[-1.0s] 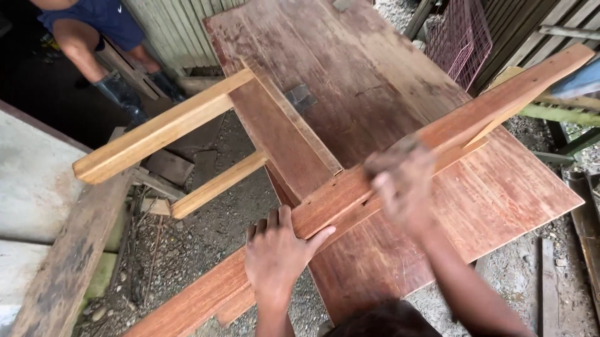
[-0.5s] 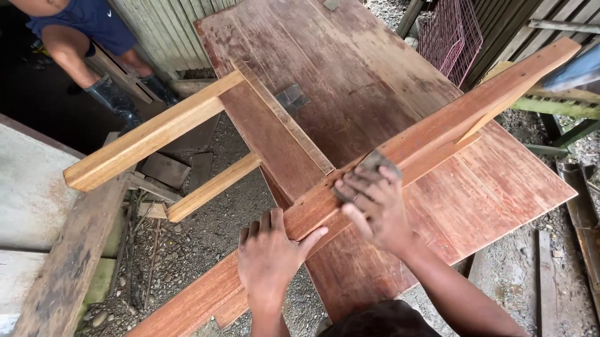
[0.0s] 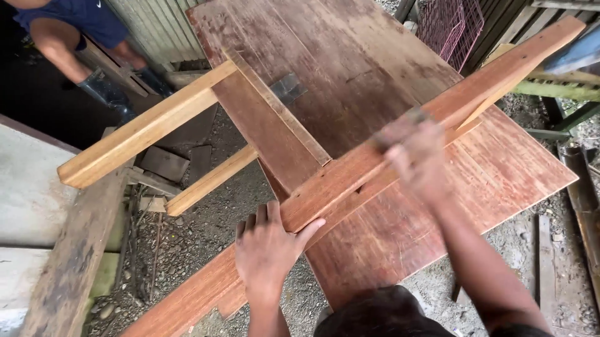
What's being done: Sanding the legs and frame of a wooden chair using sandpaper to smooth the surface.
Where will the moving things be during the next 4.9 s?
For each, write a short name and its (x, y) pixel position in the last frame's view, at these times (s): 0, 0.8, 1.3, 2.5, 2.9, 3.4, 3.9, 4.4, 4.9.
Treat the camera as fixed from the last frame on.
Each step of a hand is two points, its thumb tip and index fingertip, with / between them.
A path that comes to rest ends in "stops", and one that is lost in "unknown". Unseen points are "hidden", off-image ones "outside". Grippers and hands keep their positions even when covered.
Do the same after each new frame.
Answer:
wooden chair: (314, 192) (314, 194) (316, 193) (323, 191) (318, 194) (323, 191) (322, 186) (329, 182) (331, 182)
gray sandpaper sheet: (401, 129) (398, 132) (446, 109) (533, 61) (491, 87) (513, 75) (567, 47) outside (596, 38)
left hand: (325, 222)/(272, 208) (323, 224)/(272, 209) (322, 225)/(269, 212) (326, 226)/(277, 221) (322, 225)/(277, 215) (328, 219)/(283, 216) (320, 222)/(278, 211) (330, 217)/(288, 215) (327, 221)/(289, 219)
right hand: (392, 151)/(393, 148) (389, 157)/(404, 170) (433, 127)/(421, 123) (526, 72)/(500, 87) (478, 115)/(470, 130) (487, 107)/(479, 77) (548, 70)/(533, 70) (596, 34)/(591, 17) (564, 64)/(554, 46)

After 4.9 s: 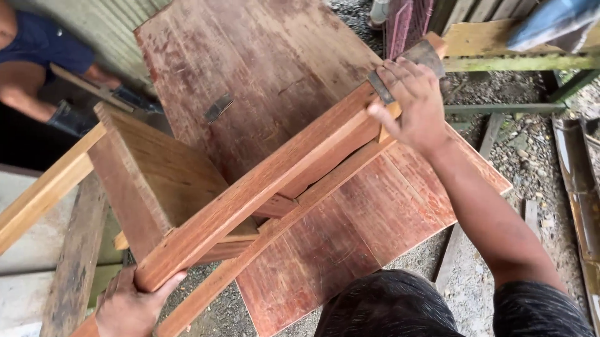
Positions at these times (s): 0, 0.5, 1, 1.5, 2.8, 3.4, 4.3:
gray sandpaper sheet: (406, 70) (393, 73) (417, 49) (375, 89) (373, 103) (335, 131) (307, 158)
right hand: (369, 107)/(378, 77) (351, 117)/(359, 77) (382, 74)/(380, 77) (339, 142)/(351, 88) (345, 137)/(391, 95) (306, 184)/(329, 136) (285, 205)/(281, 164)

